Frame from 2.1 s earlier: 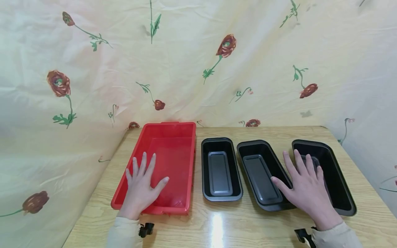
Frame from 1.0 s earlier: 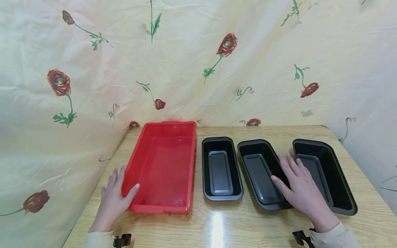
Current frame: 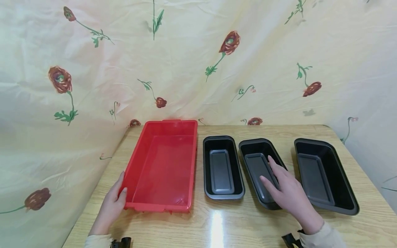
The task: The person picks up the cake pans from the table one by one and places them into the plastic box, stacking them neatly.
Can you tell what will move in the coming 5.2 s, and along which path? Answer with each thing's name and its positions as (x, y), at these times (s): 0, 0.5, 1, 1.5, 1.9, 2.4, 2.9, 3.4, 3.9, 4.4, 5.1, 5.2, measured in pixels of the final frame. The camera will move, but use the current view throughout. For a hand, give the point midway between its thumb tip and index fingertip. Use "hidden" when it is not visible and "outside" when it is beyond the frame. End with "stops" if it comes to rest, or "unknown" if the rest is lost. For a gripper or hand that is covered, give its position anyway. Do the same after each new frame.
black loaf pan: (223, 167) (223, 167) (223, 167) (223, 167) (223, 167) (221, 167) (221, 167) (224, 165) (223, 161) (222, 159) (219, 156) (219, 155)
right hand: (271, 166) (258, 172) (249, 177) (247, 180) (247, 181) (247, 181) (247, 176) (250, 175) (250, 172) (249, 168) (247, 165) (246, 165)

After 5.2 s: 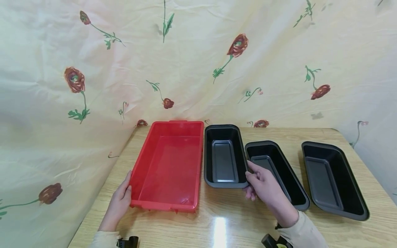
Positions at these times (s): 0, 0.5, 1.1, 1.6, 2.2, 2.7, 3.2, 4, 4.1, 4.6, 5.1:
black loaf pan: (225, 156) (221, 154) (215, 153) (210, 153) (203, 153) (197, 153) (190, 154) (182, 155) (181, 155) (177, 156) (174, 159)
right hand: (253, 166) (248, 164) (242, 163) (237, 163) (229, 161) (223, 161) (216, 162) (205, 162) (204, 163) (198, 163) (194, 165)

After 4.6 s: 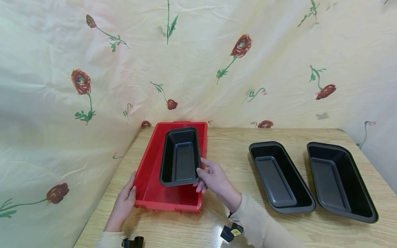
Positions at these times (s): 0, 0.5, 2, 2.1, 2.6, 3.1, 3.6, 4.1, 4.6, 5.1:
black loaf pan: (181, 157) (178, 160) (178, 162) (177, 162) (176, 163) (176, 164) stops
right hand: (202, 164) (197, 166) (197, 168) (197, 168) (196, 171) (197, 173) (198, 173) (197, 175) (202, 176) (214, 176)

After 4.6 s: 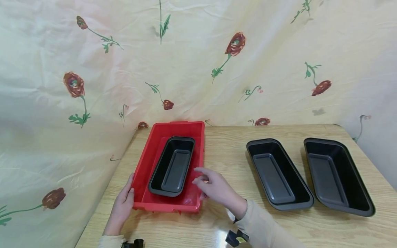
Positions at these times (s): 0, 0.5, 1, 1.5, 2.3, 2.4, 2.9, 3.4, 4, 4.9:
right hand: (200, 176) (211, 175) (223, 174) (241, 176) (270, 177) (273, 178) (290, 180) (307, 185) (317, 189) (315, 192)

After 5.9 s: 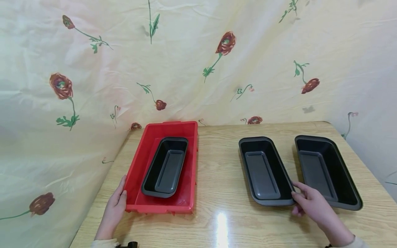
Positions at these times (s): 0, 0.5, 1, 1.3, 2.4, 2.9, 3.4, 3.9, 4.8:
black loaf pan: (265, 170) (264, 169) (264, 168) (261, 166) (252, 162) (247, 159) (239, 158) (232, 157) (222, 157)
right hand: (299, 188) (297, 186) (296, 183) (293, 181) (284, 177) (279, 175) (271, 171) (263, 170) (253, 170)

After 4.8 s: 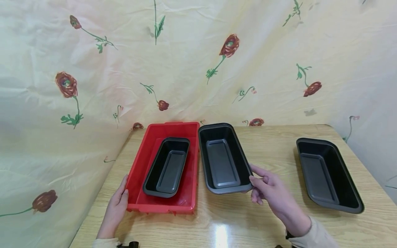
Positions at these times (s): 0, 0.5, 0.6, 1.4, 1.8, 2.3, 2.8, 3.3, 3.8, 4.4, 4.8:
black loaf pan: (225, 158) (218, 158) (217, 159) (204, 158) (198, 159) (191, 160) (185, 161) (178, 161) (173, 161) stops
right hand: (255, 171) (247, 170) (246, 170) (232, 168) (226, 168) (219, 169) (210, 169) (203, 168) (198, 169) (193, 169) (189, 167)

